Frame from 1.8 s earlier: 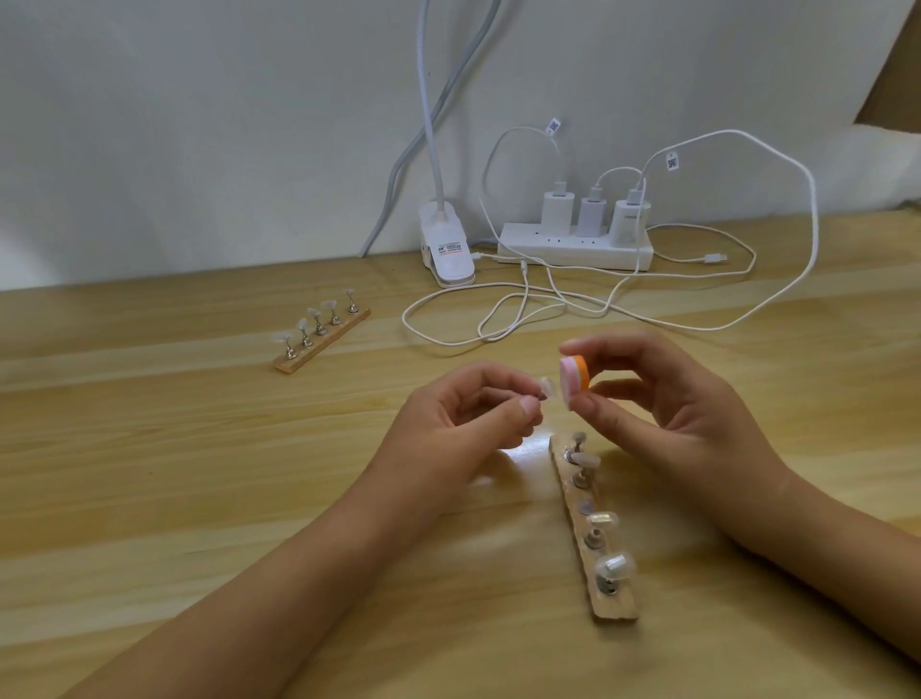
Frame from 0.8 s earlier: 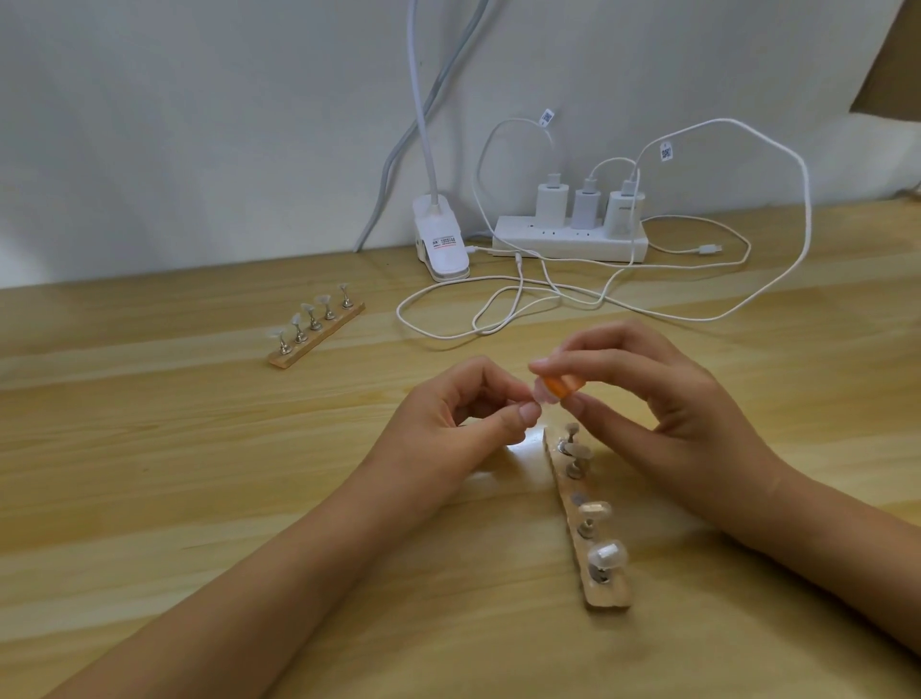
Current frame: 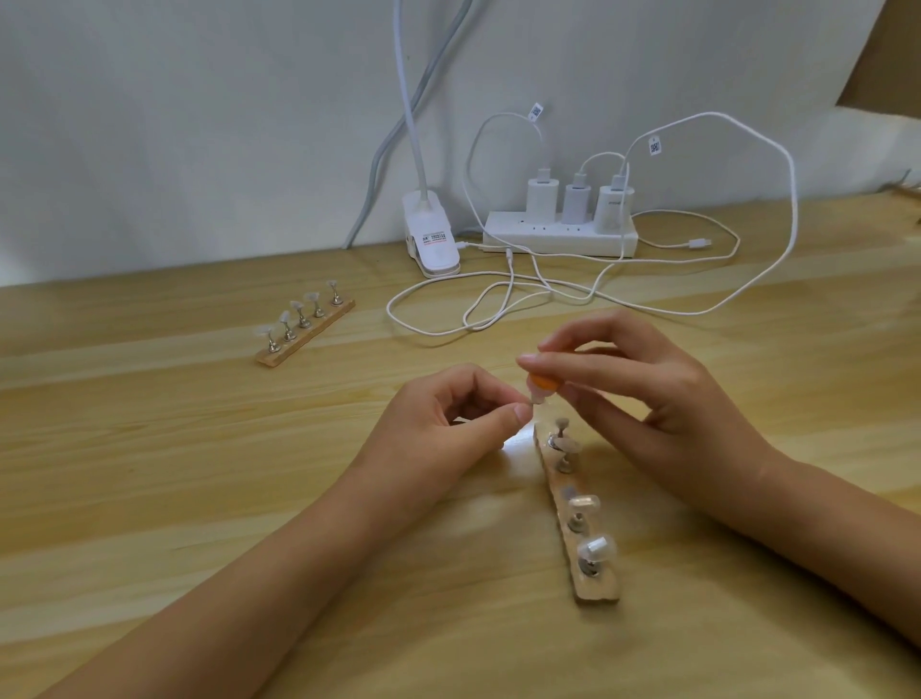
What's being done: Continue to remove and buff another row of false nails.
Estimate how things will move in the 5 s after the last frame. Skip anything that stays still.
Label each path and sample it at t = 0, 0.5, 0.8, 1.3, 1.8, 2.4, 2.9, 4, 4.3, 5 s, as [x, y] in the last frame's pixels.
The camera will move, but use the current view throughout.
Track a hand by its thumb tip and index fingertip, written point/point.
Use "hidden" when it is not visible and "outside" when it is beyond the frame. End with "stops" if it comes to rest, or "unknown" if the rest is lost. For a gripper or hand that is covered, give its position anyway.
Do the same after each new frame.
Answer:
false nail on metal peg: [537, 399] [533, 391] [528, 389] [527, 385] [517, 380] [522, 382] [535, 393] [534, 392] [528, 386] [526, 404]
left hand: [535, 410]/[533, 411] [532, 409]/[529, 407] [532, 405]/[523, 403] [524, 403]/[519, 403] [517, 400]/[518, 397] [528, 405]/[525, 400] [536, 411]/[529, 404] [531, 410]/[536, 404] [526, 404]/[535, 391] [526, 403]/[542, 415]
right hand: [567, 384]/[524, 355] [563, 386]/[527, 353] [555, 391]/[523, 359] [553, 390]/[525, 354] [546, 389]/[524, 357] [544, 385]/[525, 351] [547, 390]/[520, 358] [558, 376]/[532, 353] [553, 383]/[528, 342] [558, 390]/[517, 362]

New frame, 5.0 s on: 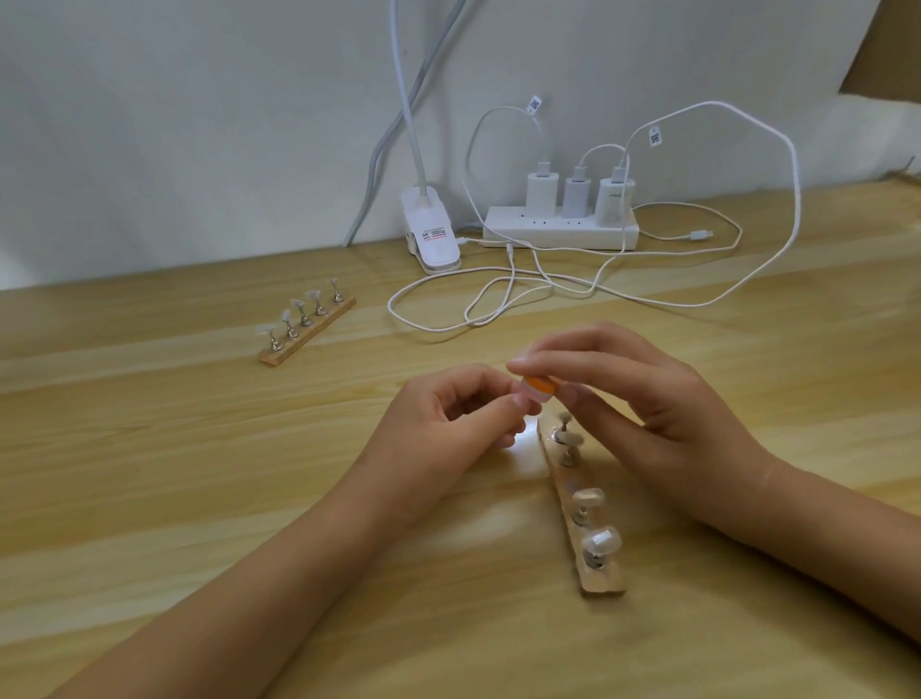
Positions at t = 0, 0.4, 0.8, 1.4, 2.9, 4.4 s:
pink and orange nail buffer: [538, 386] [550, 369] [541, 373] [543, 372] [540, 392] [541, 380]
right hand: [560, 384]/[518, 356] [564, 377]/[529, 341] [557, 383]/[528, 347] [552, 383]/[525, 348] [563, 381]/[517, 366] [565, 379]/[523, 357]

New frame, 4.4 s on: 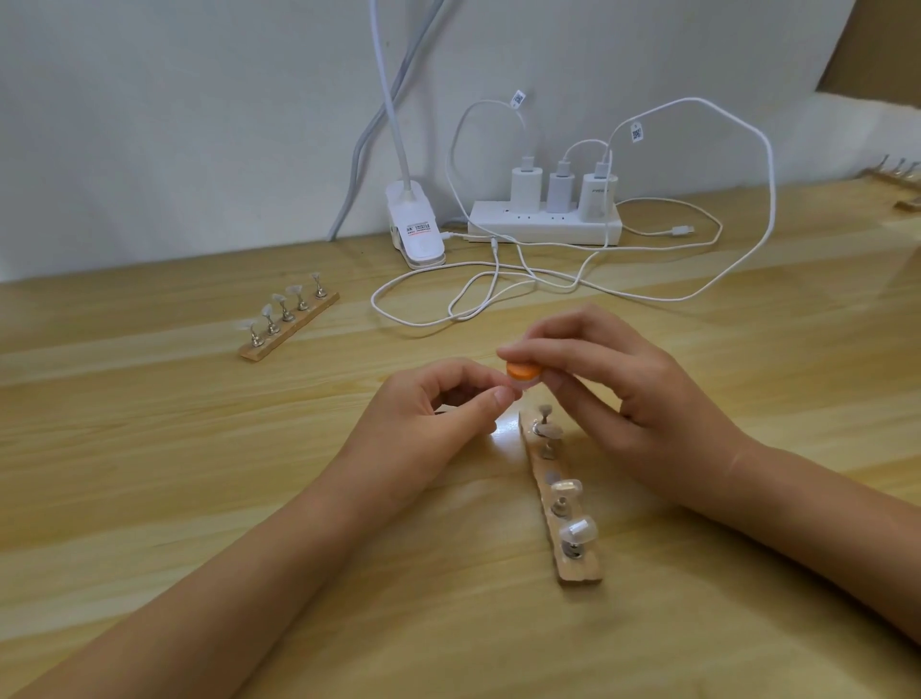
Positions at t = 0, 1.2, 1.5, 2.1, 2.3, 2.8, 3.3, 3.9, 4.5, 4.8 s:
pink and orange nail buffer: [522, 373] [538, 352] [538, 353] [551, 342] [528, 362] [557, 328] [571, 311] [574, 310] [560, 329] [550, 329]
false nail on metal peg: hidden [509, 364] [506, 368] [516, 370] [514, 374] [497, 359] [556, 449] [546, 437] stops
false nail on metal peg: [564, 494] [564, 494] [564, 494] [564, 494] [564, 494] [564, 494] [564, 494] [565, 491] [493, 359] [499, 379]
wooden nail holder strip: [558, 497] [558, 497] [558, 497] [558, 497] [558, 497] [558, 497] [558, 497] [560, 495] [551, 469] [551, 469]
left hand: [514, 391]/[523, 397] [503, 387]/[517, 384] [505, 384]/[520, 385] [515, 387]/[523, 376] [521, 385]/[526, 375] [507, 386]/[510, 360] [558, 469]/[555, 457] [561, 501]/[575, 468] [519, 390]/[525, 389] [524, 402]/[516, 386]
right hand: [546, 372]/[505, 350] [548, 366]/[520, 331] [549, 365]/[520, 332] [561, 351]/[529, 324] [545, 366]/[508, 336] [560, 340]/[538, 310] [577, 325]/[558, 298] [579, 319]/[560, 293] [580, 333]/[544, 306] [554, 342]/[544, 307]

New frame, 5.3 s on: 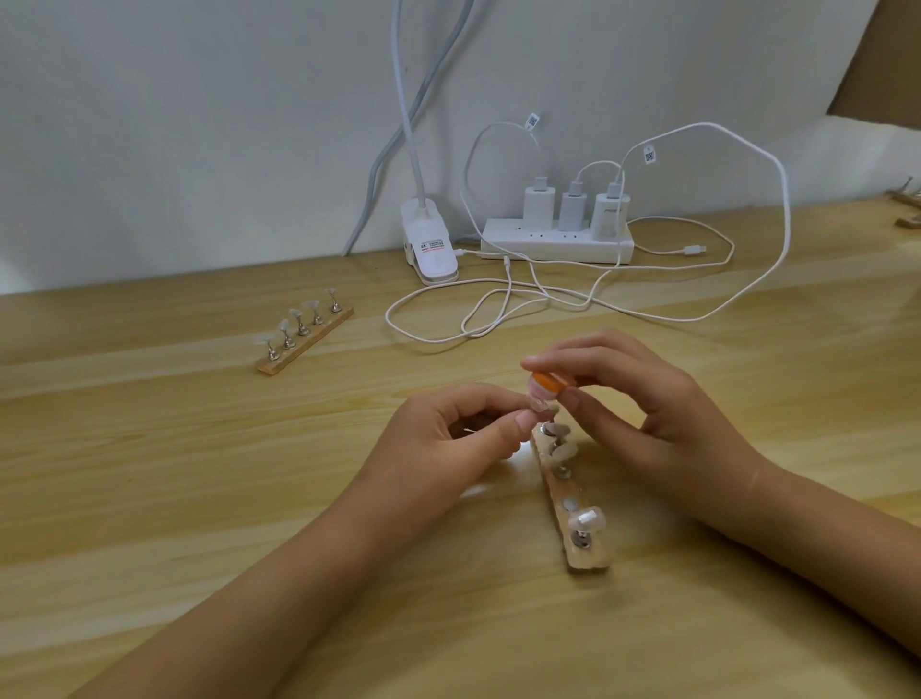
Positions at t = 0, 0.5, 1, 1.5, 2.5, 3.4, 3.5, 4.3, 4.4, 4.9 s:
pink and orange nail buffer: [545, 385] [534, 400] [531, 401] [547, 378] [536, 396] [542, 380] stops
false nail on metal peg: [541, 408] [531, 417] [528, 417] [530, 391] [526, 409] [523, 384] [528, 386] [522, 384] stops
left hand: [538, 418]/[556, 412] [539, 418]/[543, 423] [540, 417]/[546, 423] [525, 411]/[542, 413] [533, 410]/[535, 425] [520, 407]/[519, 401] [525, 410]/[519, 404] [522, 404]/[513, 402] [520, 403]/[512, 402] [518, 400]/[516, 394]
right hand: [563, 391]/[526, 356] [554, 400]/[515, 374] [555, 401]/[514, 375] [559, 387]/[530, 355] [555, 397]/[520, 368] [544, 392]/[530, 360] [548, 382]/[534, 355] [545, 391]/[530, 362] [544, 390]/[531, 363] [546, 396]/[529, 355]

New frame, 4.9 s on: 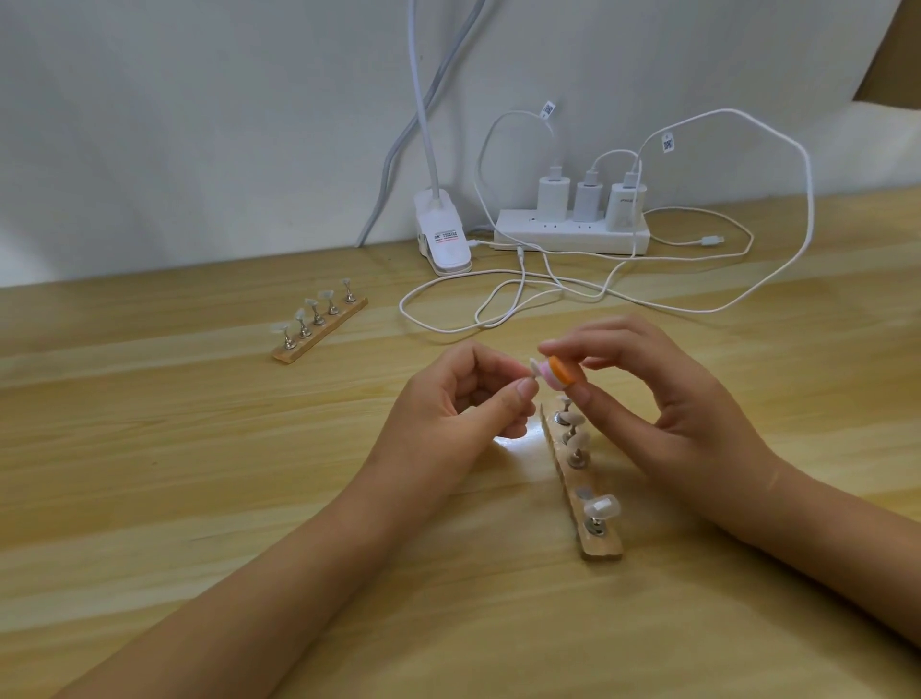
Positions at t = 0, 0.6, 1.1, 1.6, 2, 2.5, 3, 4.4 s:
false nail on metal peg: [535, 370] [550, 385] [547, 385] [544, 386] [541, 396] [537, 395] [547, 389] [535, 387]
left hand: [534, 388]/[531, 382] [539, 400]/[542, 397] [536, 396]/[539, 398] [544, 402]/[543, 395] [545, 404]/[547, 399] [547, 405]/[547, 401] [544, 406]/[539, 409] [536, 403]/[533, 405]
right hand: [562, 385]/[545, 343] [575, 381]/[546, 352] [588, 370]/[553, 358] [571, 384]/[548, 343] [578, 387]/[541, 364] [573, 392]/[541, 366] [574, 384]/[546, 358] [570, 393]/[549, 368]

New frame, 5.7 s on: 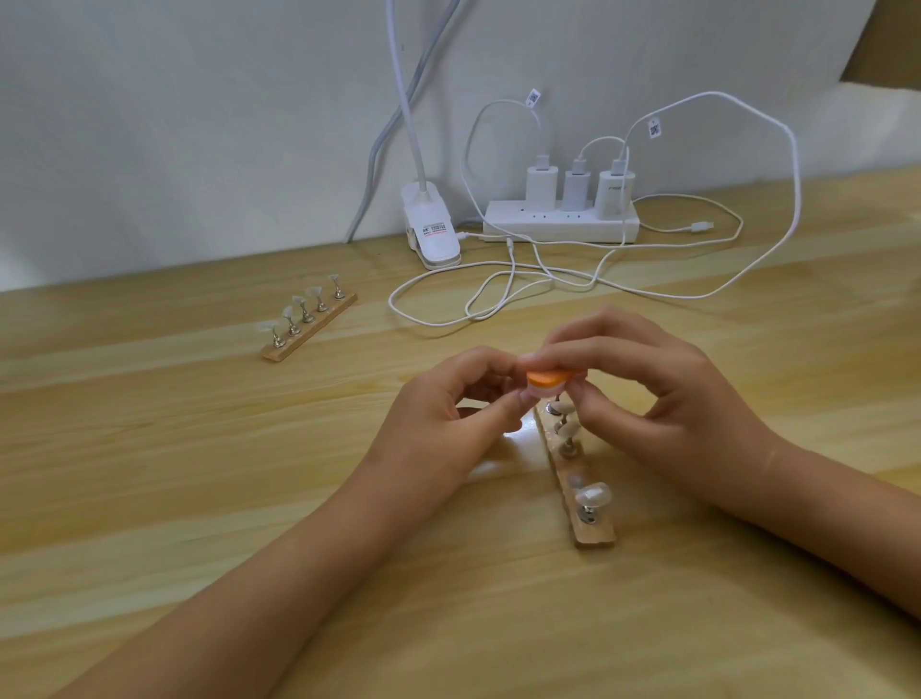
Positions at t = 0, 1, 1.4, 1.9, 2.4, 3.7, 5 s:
pink and orange nail buffer: [550, 380] [567, 350] [563, 356] [549, 369] [545, 362] [548, 363] [549, 370]
false nail on metal peg: [531, 393] [531, 376] [528, 369] [534, 379] [534, 376] [529, 368] [530, 376]
left hand: [537, 396]/[541, 383] [544, 394]/[533, 382] [538, 392]/[534, 377] [537, 399]/[531, 396] [535, 398]/[528, 395] [528, 387]/[522, 389] [544, 386]/[533, 383]
right hand: [566, 387]/[526, 361] [578, 366]/[551, 333] [573, 370]/[547, 337] [559, 379]/[534, 345] [552, 372]/[535, 335] [555, 374]/[533, 340] [554, 381]/[536, 349]

